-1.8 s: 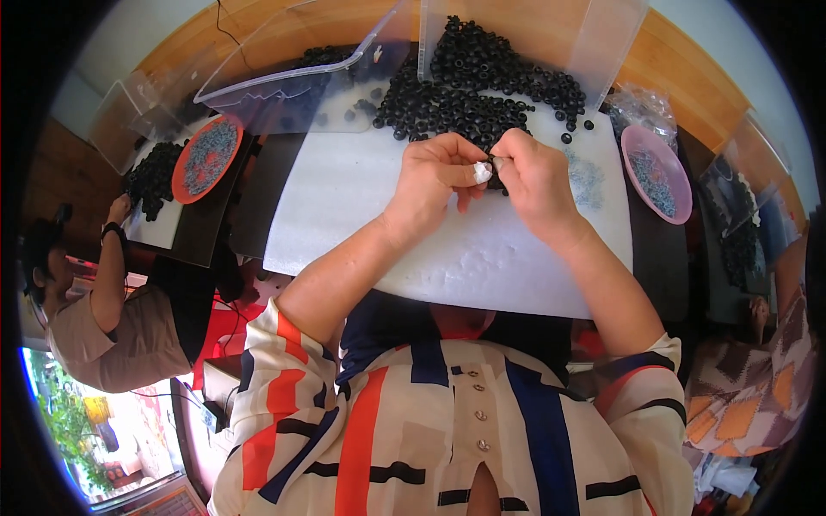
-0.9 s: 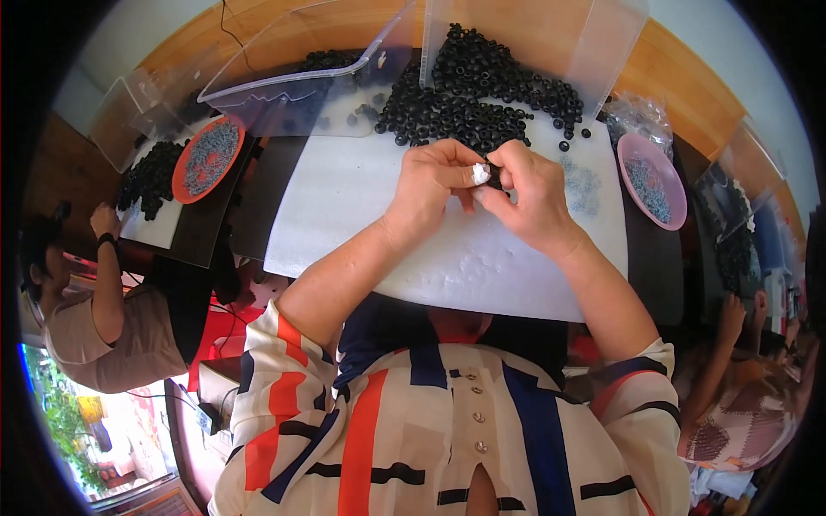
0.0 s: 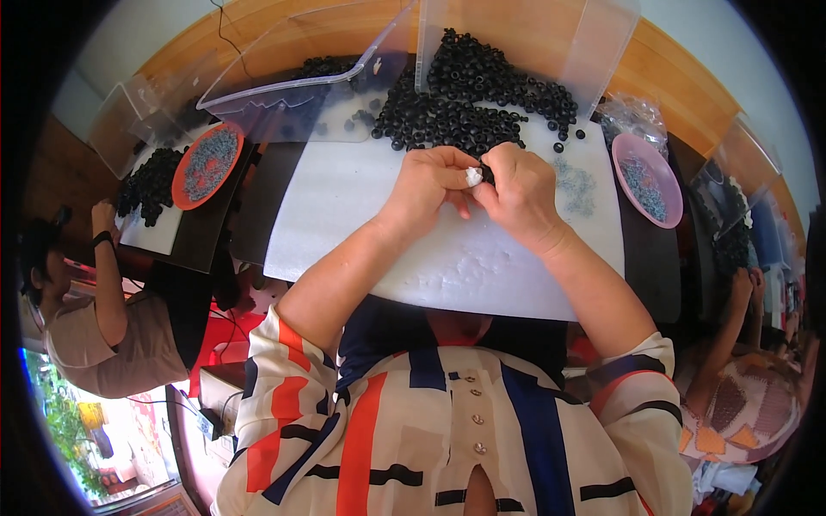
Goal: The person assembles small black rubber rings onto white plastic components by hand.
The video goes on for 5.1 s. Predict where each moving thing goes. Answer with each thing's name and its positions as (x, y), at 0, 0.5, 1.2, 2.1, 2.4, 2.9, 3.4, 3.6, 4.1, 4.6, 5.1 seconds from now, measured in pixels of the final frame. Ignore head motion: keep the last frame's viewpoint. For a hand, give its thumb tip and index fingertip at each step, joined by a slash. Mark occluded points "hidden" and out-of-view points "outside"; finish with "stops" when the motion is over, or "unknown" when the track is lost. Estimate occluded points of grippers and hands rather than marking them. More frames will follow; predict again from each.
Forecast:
left hand: (475, 173)/(480, 169) (479, 171)/(481, 181) (482, 181)/(488, 184) (434, 99)/(439, 73) (487, 197)/(498, 193) (468, 182)/(480, 175) (448, 199)/(469, 182) (471, 197)/(481, 155) (436, 253)/(462, 208) (388, 244)/(404, 221) (371, 212)/(380, 199)
right hand: (480, 180)/(494, 171) (475, 181)/(494, 177) (480, 180)/(498, 180) (563, 136)/(563, 131) (562, 198)/(558, 197) (570, 229)/(570, 227) (570, 229)/(569, 225) (566, 227)/(567, 225) (562, 223)/(564, 219) (486, 169)/(492, 167) (491, 175)/(492, 173)

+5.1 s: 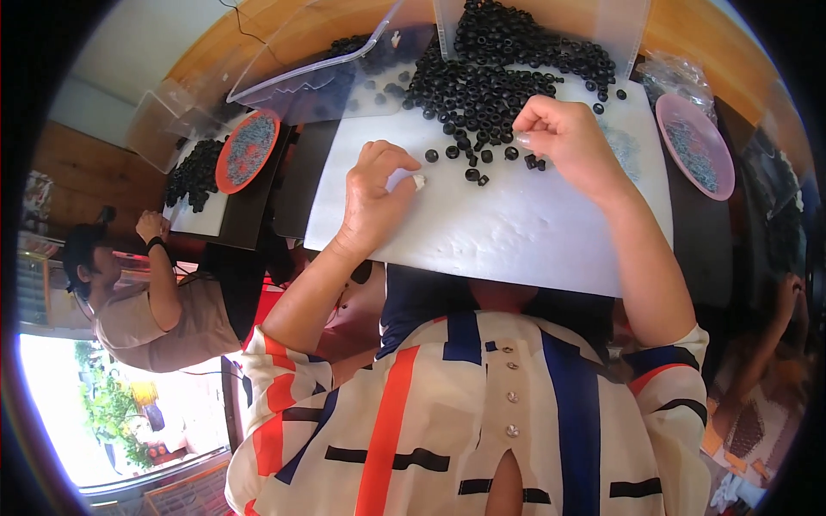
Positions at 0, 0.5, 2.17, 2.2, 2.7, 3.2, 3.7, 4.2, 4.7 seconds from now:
black rubber ring: (431, 156) (425, 146) (493, 116) (488, 113) (459, 101) (467, 108) (495, 124) (496, 129) (497, 132)
small black bushing: (569, 131) (569, 131) (569, 131) (569, 131) (569, 131) (566, 127) (518, 123) (504, 123) hidden
left hand: (406, 182)/(414, 169) (412, 159)/(422, 149) (492, 119)/(497, 121) (491, 115)/(495, 116) (457, 100)/(468, 99) (469, 107)/(477, 107) (493, 126)/(498, 123) (503, 135)/(507, 130) (503, 138)/(504, 133)
right hand: (525, 139)/(526, 137) (525, 138)/(523, 134) (538, 116)/(534, 102) (549, 105)/(545, 92) (585, 119)/(581, 117) (577, 130)/(570, 125) (524, 134)/(532, 127) (519, 127)/(511, 122) (511, 126)/(512, 125)

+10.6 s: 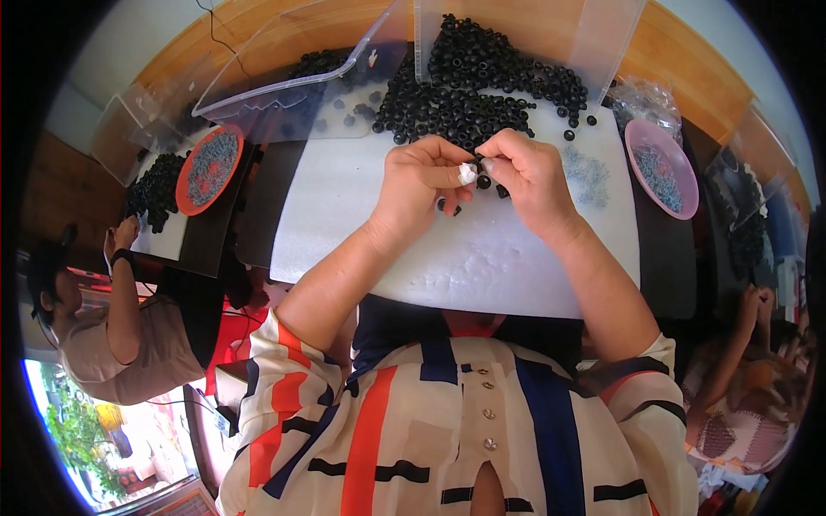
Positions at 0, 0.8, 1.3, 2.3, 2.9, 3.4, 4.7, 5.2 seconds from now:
right hand: (489, 163)/(492, 158) (493, 165)/(489, 161) (483, 170)/(482, 158) (470, 173)/(485, 166) (473, 181)/(491, 170) (456, 174)/(476, 154) (562, 136)/(567, 131) (572, 168)/(564, 162)

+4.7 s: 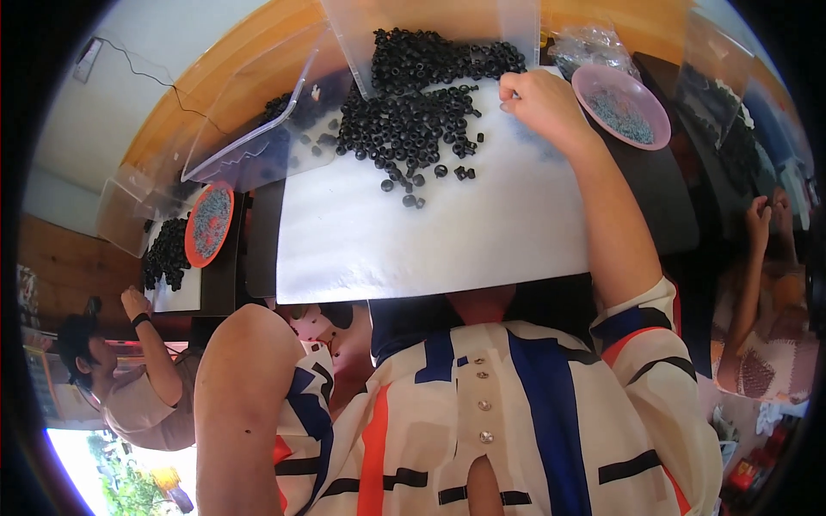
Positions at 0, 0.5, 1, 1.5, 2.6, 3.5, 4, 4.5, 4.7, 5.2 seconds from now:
black rubber ring: (387, 186) (387, 186) (387, 186) (389, 184) (390, 183) (441, 164) (433, 154) (407, 129) stops
left hand: outside/(132, 508) (148, 461)/(109, 408) (214, 255)/(197, 197) (377, 188)/(387, 182) (377, 190)/(386, 179) (441, 171)/(440, 164) (426, 151)/(436, 149) (402, 130)/(409, 128) stops
right hand: (509, 107)/(513, 100) (529, 134)/(521, 130) (533, 135)/(523, 132) (513, 125)/(505, 116) (501, 123)/(495, 121) (448, 154)/(448, 143) (443, 157)/(439, 147) (445, 171)/(442, 160) (432, 201)/(432, 195) (436, 211)/(433, 207)

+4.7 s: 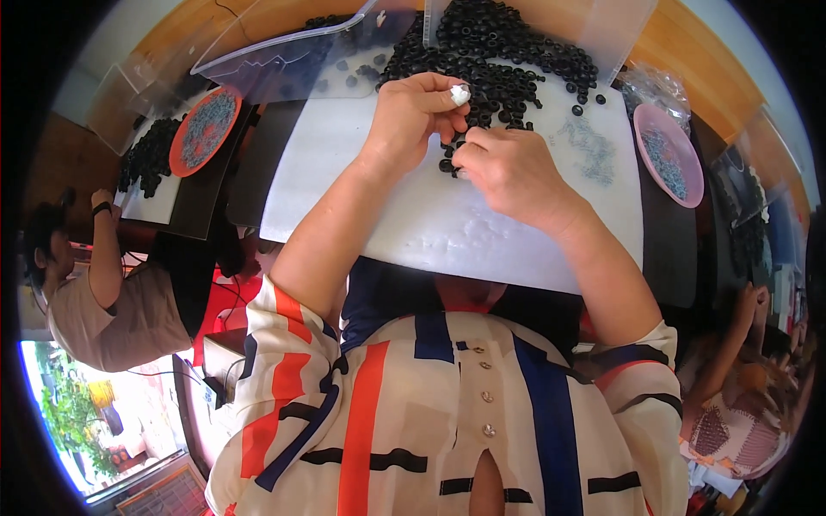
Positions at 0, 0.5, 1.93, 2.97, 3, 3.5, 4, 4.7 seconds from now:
black rubber ring: (467, 92) (467, 90) (491, 120) (490, 125) (490, 124) (493, 127) stops
left hand: (461, 88)/(464, 91) (458, 90)/(461, 91) (487, 121)/(489, 116) (485, 128)/(485, 121) stops
right hand: (468, 174)/(470, 168) (467, 186)/(466, 180) (503, 108)/(508, 112) (505, 123)/(509, 119) (505, 124)/(509, 120) (506, 125)/(510, 121) (501, 125)/(510, 127) (506, 128)/(515, 127)

